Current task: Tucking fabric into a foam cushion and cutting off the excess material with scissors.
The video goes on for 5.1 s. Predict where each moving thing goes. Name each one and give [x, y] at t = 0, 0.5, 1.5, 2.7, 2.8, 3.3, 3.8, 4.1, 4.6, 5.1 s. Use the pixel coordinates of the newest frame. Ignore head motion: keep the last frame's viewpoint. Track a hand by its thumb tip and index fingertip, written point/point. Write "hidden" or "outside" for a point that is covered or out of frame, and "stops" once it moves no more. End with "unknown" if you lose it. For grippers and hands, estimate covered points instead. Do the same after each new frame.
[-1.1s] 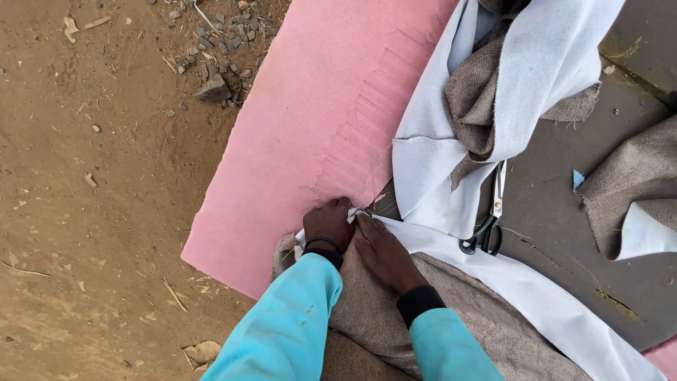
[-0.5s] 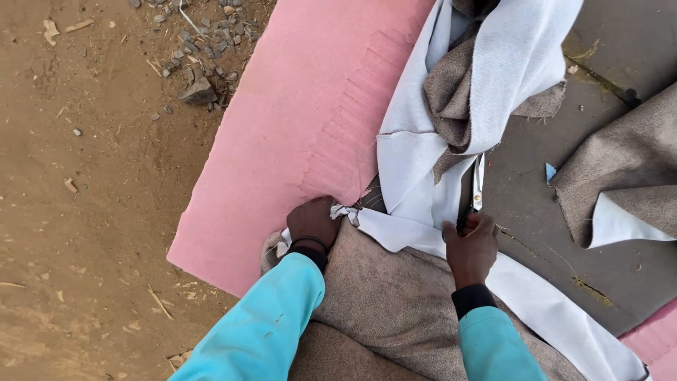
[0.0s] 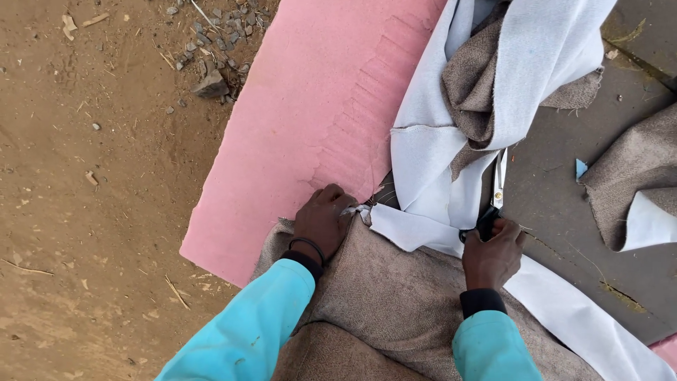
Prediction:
black-handled scissors: [495, 207] [487, 287] [374, 248] [371, 252] [372, 252] [373, 250] [371, 248] [371, 244] [369, 246] [367, 250]
brown upholstery fabric with white backing: [413, 296] [417, 295] [448, 283] [456, 284] [458, 284] [458, 283] [460, 280] [456, 276] [457, 280] [456, 282]
left hand: [348, 215]/[353, 204] [346, 215]/[354, 202] [351, 221]/[357, 210] [354, 214]/[347, 207] [354, 216]/[345, 208] [351, 214]/[345, 210] [347, 197]/[344, 196] [349, 217]/[341, 215] [349, 221]/[341, 218] [340, 222]/[336, 208]
right hand: [475, 235]/[499, 227] [475, 328]/[471, 318] [368, 227]/[375, 267] [373, 228]/[374, 273] [374, 228]/[375, 276] [367, 224]/[377, 272] [377, 223]/[375, 277] [370, 220]/[375, 269] [362, 225]/[374, 268] [363, 234]/[371, 274]

